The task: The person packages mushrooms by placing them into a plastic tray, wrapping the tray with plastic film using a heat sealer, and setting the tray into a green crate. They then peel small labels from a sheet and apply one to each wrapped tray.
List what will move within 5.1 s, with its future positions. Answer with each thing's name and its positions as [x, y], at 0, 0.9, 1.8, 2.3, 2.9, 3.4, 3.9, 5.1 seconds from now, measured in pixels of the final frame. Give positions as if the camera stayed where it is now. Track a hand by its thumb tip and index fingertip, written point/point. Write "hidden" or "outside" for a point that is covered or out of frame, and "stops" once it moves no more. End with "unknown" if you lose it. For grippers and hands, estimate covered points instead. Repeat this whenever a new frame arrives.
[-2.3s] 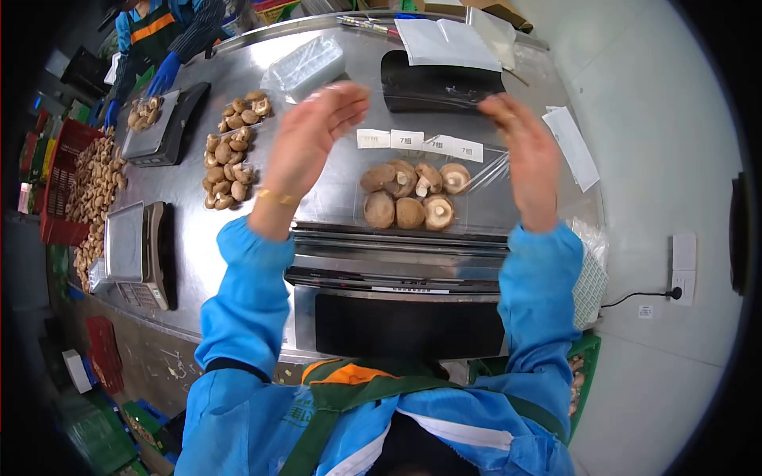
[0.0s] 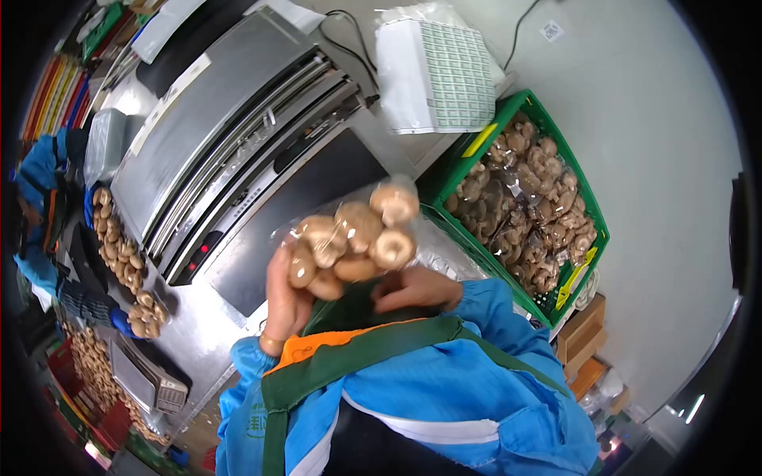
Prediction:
clear tray of mushrooms: [349, 238] [515, 192] hidden hidden hidden hidden hidden hidden
clear tray of mushrooms: [146, 315] [146, 315] [156, 318] [133, 222] [161, 153] [161, 153] [159, 147] [300, 281]
clear plastic wrapping film: hidden hidden hidden hidden [190, 201] [181, 221] [163, 143] [291, 281]
left hand: [286, 249]/[312, 235] [292, 255]/[293, 238] [135, 329]/[140, 321] [113, 260]/[117, 240] [145, 259]/[145, 261] [157, 291]/[160, 269] [125, 154]/[137, 157] [235, 319]/[248, 320]
right hand: [390, 289]/[370, 257] [493, 176]/[500, 161] [166, 305]/[169, 299] [150, 169]/[153, 163] [252, 113]/[265, 105] [236, 137]/[230, 141] [165, 95]/[167, 83] [343, 206]/[340, 207]

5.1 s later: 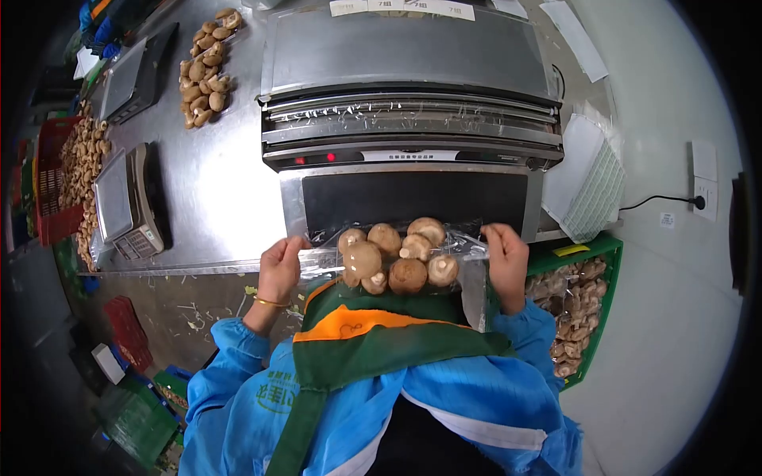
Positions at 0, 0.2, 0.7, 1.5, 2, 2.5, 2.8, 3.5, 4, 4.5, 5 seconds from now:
clear tray of mushrooms: [396, 256] [394, 268] [412, 319] [542, 324] [567, 314] hidden hidden hidden hidden hidden hidden
clear tray of mushrooms: [204, 99] [204, 99] [204, 99] [204, 99] [204, 99] [204, 99] [212, 100] [315, 43] [378, 40] [378, 40] [384, 43]
clear plastic wrapping film: [396, 253] [394, 266] hidden hidden hidden hidden hidden hidden [375, 113] [369, 88] [386, 48]
left hand: [303, 241]/[312, 251] [347, 273]/[346, 267] [352, 265]/[369, 261] [508, 303]/[515, 283] [455, 259]/[461, 238] [180, 126]/[179, 121] [187, 118]/[189, 114] [259, 67]/[263, 54] [281, 114]/[271, 108] [224, 128]/[242, 129] [330, 16]/[343, 33]
right hand: [489, 232]/[484, 230] [439, 265]/[433, 262] [456, 344]/[450, 321] [566, 338]/[562, 329] [572, 308]/[578, 305] [225, 81]/[232, 75] [239, 90]/[246, 87] [379, 32]/[381, 29] [485, 109]/[499, 111] [546, 79]/[531, 69] [429, 41]/[441, 17]

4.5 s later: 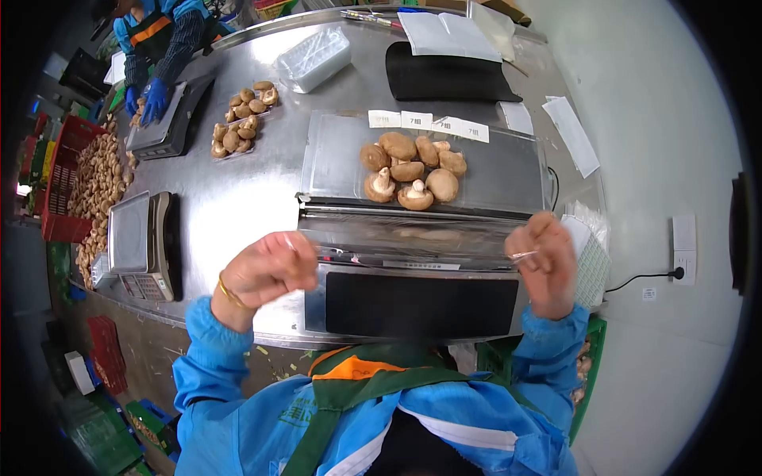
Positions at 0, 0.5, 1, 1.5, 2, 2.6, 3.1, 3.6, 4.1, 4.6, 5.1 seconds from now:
clear tray of mushrooms: [412, 170] [416, 175] [408, 301] [403, 352] [420, 390] [476, 358] [526, 425] [538, 416] hidden hidden hidden
clear tray of mushrooms: hidden [154, 107] [154, 107] [154, 107] [154, 107] [154, 107] [154, 107] [154, 107] [154, 107] [222, 206] [260, 166]
clear plastic wrapping film: [414, 244] [415, 176] [408, 299] [403, 350] hidden hidden hidden hidden hidden hidden hidden
left hand: [293, 249]/[305, 250] [372, 138]/[380, 153] [362, 269]/[375, 289] [328, 331]/[333, 345] [412, 363]/[415, 366] [442, 346]/[453, 345] [491, 383]/[496, 371] [469, 369]/[475, 355] [255, 243]/[260, 233] [203, 207]/[207, 201] [230, 192]/[231, 173]
right hand: [539, 231]/[529, 226] [452, 174]/[462, 147] [445, 317]/[448, 299] [480, 336]/[476, 333] [441, 367]/[441, 370] [536, 380]/[513, 351] [548, 433]/[545, 426] [543, 413]/[548, 411] [322, 181]/[321, 169] [253, 198]/[260, 202] [319, 141]/[327, 148]

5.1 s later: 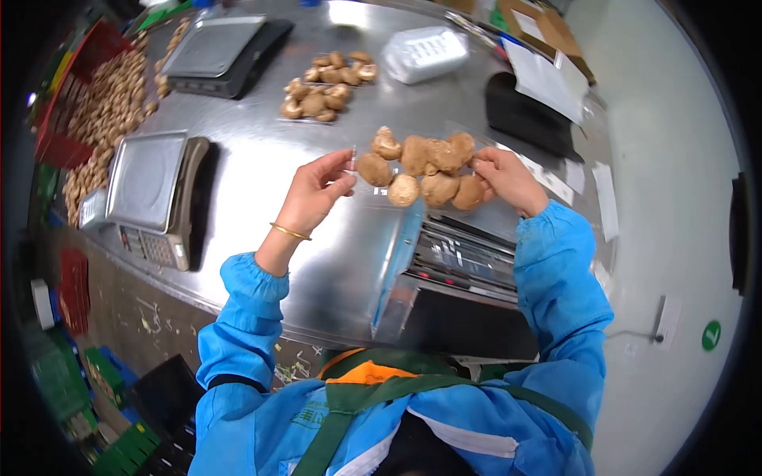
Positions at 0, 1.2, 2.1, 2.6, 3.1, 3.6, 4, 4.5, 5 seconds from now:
clear tray of mushrooms: [420, 169] [553, 231] [531, 316] [476, 349] [448, 370] [498, 398] [514, 391] [506, 379] [500, 370]
clear plastic wrapping film: hidden [541, 304] [511, 308] [462, 343] [438, 365] hidden hidden hidden hidden
left hand: [351, 178]/[352, 154] [467, 302]/[470, 287] [484, 278]/[481, 297] [417, 334]/[410, 344] [406, 360]/[403, 360] [474, 382]/[484, 373] [485, 390]/[484, 390] [460, 357]/[472, 363] [463, 360]/[477, 360]
right hand: [473, 163]/[469, 169] [593, 300]/[591, 299] [539, 313]/[526, 305] [509, 341]/[505, 338] [483, 367]/[481, 364] [498, 372]/[483, 370] [511, 345]/[495, 339] [556, 363]/[529, 332] [538, 359]/[519, 338]

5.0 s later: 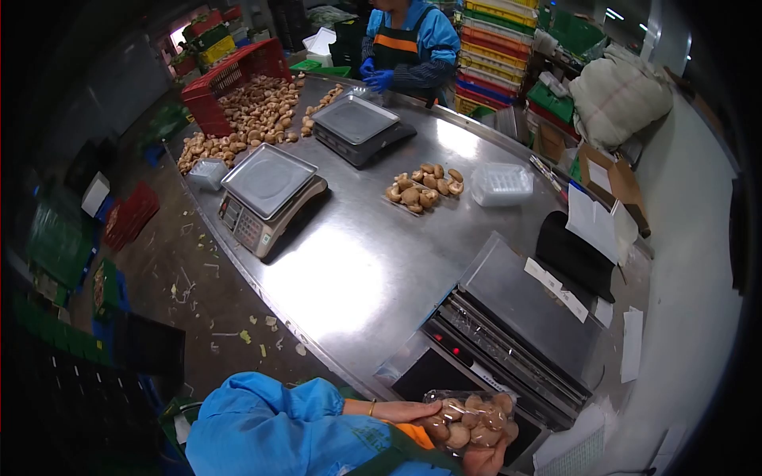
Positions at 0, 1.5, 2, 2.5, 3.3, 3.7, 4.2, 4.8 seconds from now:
clear tray of mushrooms: [469, 422] outside outside hidden hidden hidden hidden hidden
clear tray of mushrooms: [412, 195] [412, 195] [412, 195] [412, 195] [412, 195] [413, 201] [499, 255] [544, 315]
left hand: [440, 404]/[453, 420] [472, 460]/[478, 454] outside [491, 470]/[491, 465] [385, 193]/[381, 188] [384, 196]/[386, 191] [458, 248]/[463, 236] [467, 305]/[465, 297]
right hand: [510, 436]/[499, 415] outside outside outside [437, 212]/[438, 209] [430, 214]/[438, 209] [529, 285]/[540, 257] [561, 380]/[572, 375]

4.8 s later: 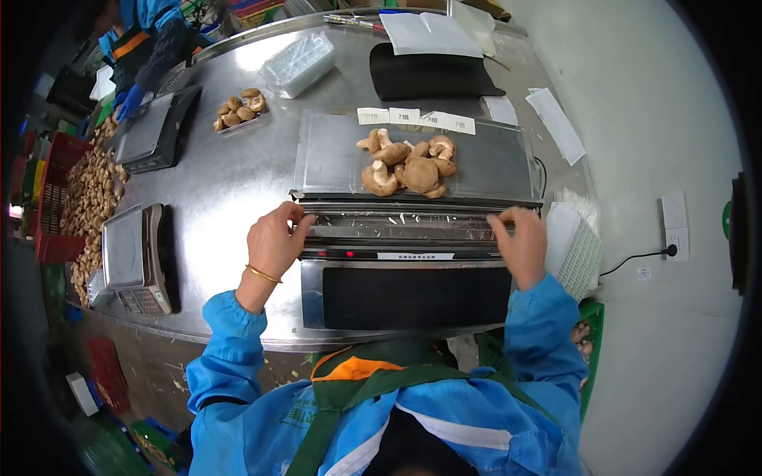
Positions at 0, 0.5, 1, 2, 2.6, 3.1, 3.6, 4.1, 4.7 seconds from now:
clear tray of mushrooms: [406, 163] [406, 163] [415, 163] [392, 330] [406, 345] [413, 380] [371, 342] [360, 321] [360, 322]
clear plastic wrapping film: [401, 223] [415, 237] [414, 164] [393, 329] hidden hidden hidden hidden hidden
left hand: [311, 218]/[303, 211] [314, 249]/[331, 235] [366, 132]/[366, 144] [342, 323]/[344, 332] [392, 349]/[398, 341] [367, 402]/[385, 389] [351, 348]/[360, 344] [335, 313]/[347, 311] [335, 316]/[347, 309]
right hand: [488, 217]/[498, 204] [515, 221]/[504, 216] [446, 143]/[447, 134] [464, 307]/[458, 307] [409, 333]/[395, 338] [427, 320]/[402, 341] [411, 345]/[425, 298] [391, 314]/[407, 282] [394, 315]/[406, 287]

